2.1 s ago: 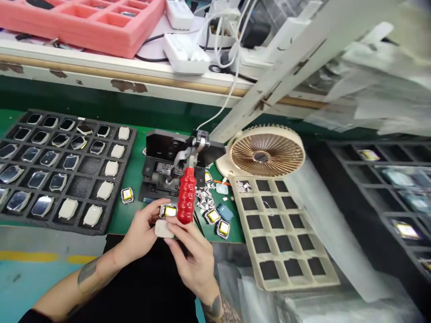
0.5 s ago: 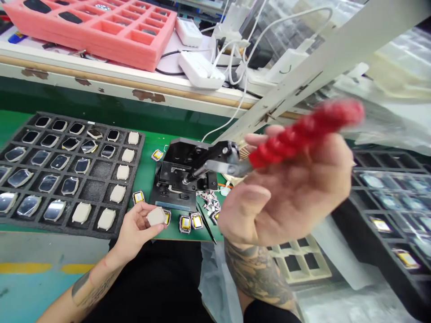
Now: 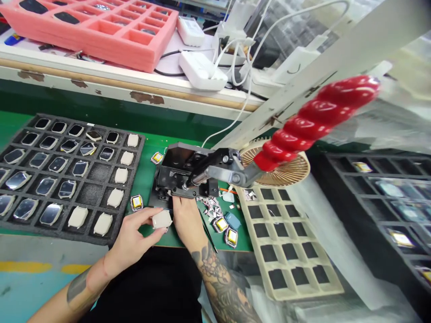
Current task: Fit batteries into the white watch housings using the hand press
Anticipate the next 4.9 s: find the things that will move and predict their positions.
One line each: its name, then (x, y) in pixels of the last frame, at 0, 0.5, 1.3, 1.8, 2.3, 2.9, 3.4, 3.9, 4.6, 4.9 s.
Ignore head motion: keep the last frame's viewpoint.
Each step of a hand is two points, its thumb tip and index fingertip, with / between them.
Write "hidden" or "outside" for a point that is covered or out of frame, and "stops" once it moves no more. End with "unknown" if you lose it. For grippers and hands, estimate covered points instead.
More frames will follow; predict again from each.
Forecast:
red-handled press lever: (317, 121) (317, 121) (293, 121) (215, 189) (210, 211) stops
black tweezers: (208, 233) (208, 233) (208, 233) (208, 233) (208, 233) (208, 233) (229, 243) (232, 254) (243, 254) (235, 240)
white watch housing: hidden (188, 218) (111, 181) (91, 188) (87, 195) stops
white watch housing: (162, 220) (162, 214) (162, 203) hidden hidden hidden hidden hidden hidden hidden
white watch housing: (106, 154) (106, 154) (106, 154) (106, 154) (104, 153) (100, 162) (176, 226) (194, 231) (187, 225) (186, 226)
left hand: (163, 226)/(164, 212) (169, 201)/(174, 198) (107, 184)/(109, 174) (88, 186)/(90, 185) (107, 158)/(102, 151) (101, 162)/(102, 159) (179, 225)/(178, 211) (201, 231)/(198, 219) (196, 226)/(194, 212) (193, 221)/(192, 210)
right hand: (176, 203)/(166, 188) (194, 227)/(188, 208) (319, 163)/(331, 107) (185, 201)/(194, 217) (232, 232)/(232, 222) (227, 241)/(223, 227) (225, 244)/(221, 238) (211, 242)/(212, 236) (220, 244)/(222, 239) (219, 235)/(217, 232)

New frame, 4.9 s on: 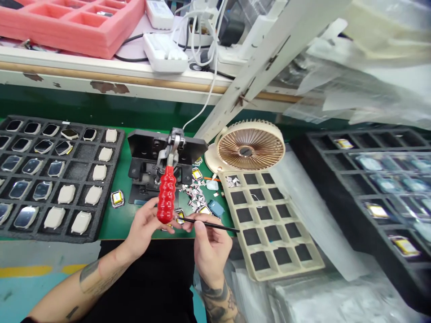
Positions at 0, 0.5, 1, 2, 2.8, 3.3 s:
black tweezers: (210, 224) (277, 199) (211, 222) (193, 218) stops
white watch housing: (162, 215) (158, 211) (152, 217) (155, 223) (157, 221) (158, 221)
left hand: (168, 209)/(170, 200) (158, 209)/(159, 200) (148, 215)/(152, 211) (154, 221)/(153, 212) (166, 222)/(175, 219) (164, 224)/(168, 222)
right hand: (195, 221)/(194, 218) (240, 194)/(235, 197) (209, 223)/(209, 215) (240, 181)/(236, 181) (171, 213)/(169, 211) (181, 210)/(178, 212)

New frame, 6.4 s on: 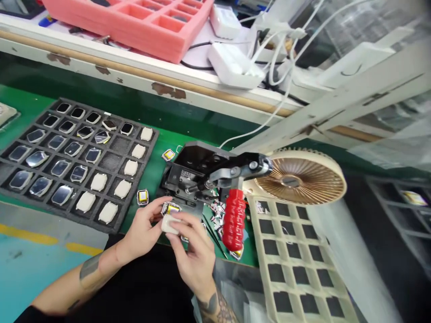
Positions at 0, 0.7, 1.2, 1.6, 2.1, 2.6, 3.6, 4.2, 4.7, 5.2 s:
red-handled press lever: (234, 220) (234, 220) (233, 216) (394, 132) (394, 132) (394, 132) hidden (217, 218) stops
black tweezers: (214, 236) (214, 236) (214, 236) (214, 236) (214, 236) (214, 236) (214, 236) (214, 236) (214, 236) (314, 306)
white watch housing: hidden hidden hidden hidden hidden (198, 222) (111, 161) stops
white watch housing: (171, 210) (183, 227) (163, 212) (157, 213) (163, 210) (170, 203) (180, 192) hidden hidden hidden
left hand: (172, 220)/(173, 199) (178, 226)/(186, 220) (162, 210)/(165, 197) (165, 222)/(159, 207) (160, 216)/(167, 201) (175, 202)/(182, 199) (109, 162)/(113, 156) (134, 134)/(125, 130) (132, 133)/(124, 131) unknown
right hand: (173, 232)/(170, 223) (189, 229)/(182, 223) (213, 244)/(231, 219) (256, 236)/(309, 224) (185, 202)/(175, 187) (201, 233)/(201, 215) unknown

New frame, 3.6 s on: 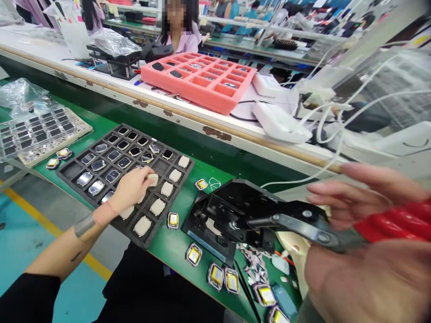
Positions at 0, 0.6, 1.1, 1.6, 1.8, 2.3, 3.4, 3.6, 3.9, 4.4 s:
black tweezers: (246, 292) (246, 292) (246, 292) outside outside outside (247, 314) outside outside outside
white watch housing: (167, 154) hidden hidden hidden (212, 278) (226, 287) (222, 273) (222, 272) (225, 275) (223, 279)
left hand: (151, 180)/(155, 176) (174, 160)/(166, 155) (171, 159)/(165, 156) unknown

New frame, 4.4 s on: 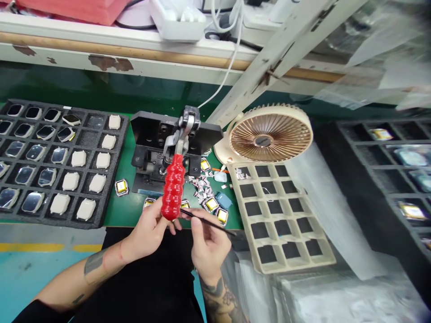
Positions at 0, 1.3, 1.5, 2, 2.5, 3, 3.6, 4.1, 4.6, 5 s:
black tweezers: (207, 222) (242, 174) (224, 226) (195, 206) (199, 210) stops
white watch housing: (166, 213) (159, 211) (158, 213) (175, 215) (167, 211) (160, 210) (163, 210) (175, 218) (180, 237) (193, 251)
left hand: (177, 210)/(182, 206) (159, 208)/(162, 206) (161, 209)/(163, 207) (180, 215)/(180, 211) (169, 211)/(165, 205) (166, 214)/(165, 209) (165, 210)/(168, 205) (172, 216)/(180, 216) (180, 235)/(187, 235) (185, 246)/(186, 243)
right hand: (193, 219)/(191, 212) (231, 167)/(231, 159) (216, 218)/(218, 212) (215, 217)/(213, 208) (259, 179)/(252, 178) (256, 176)/(252, 175) (254, 183)/(248, 183) (184, 217)/(182, 219) (189, 240)/(186, 223) (221, 271)/(216, 250)

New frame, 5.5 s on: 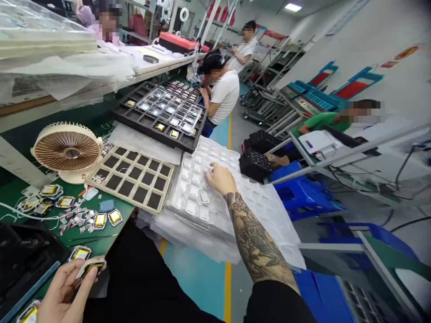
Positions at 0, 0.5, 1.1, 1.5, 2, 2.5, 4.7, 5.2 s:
red-handled press lever: outside outside outside outside outside outside outside (51, 247)
white watch housing: (92, 267) (69, 270) (18, 302) (17, 301) outside outside hidden hidden
white watch back cover: hidden (197, 162) (20, 298) hidden hidden hidden hidden hidden
left hand: (96, 269)/(86, 259) (75, 270)/(68, 257) (19, 309)/(19, 282) (12, 311)/(16, 286) outside outside outside outside
right hand: (207, 172)/(209, 166) (193, 164)/(194, 157) (43, 287)/(7, 304) (27, 290)/(17, 294) outside unknown

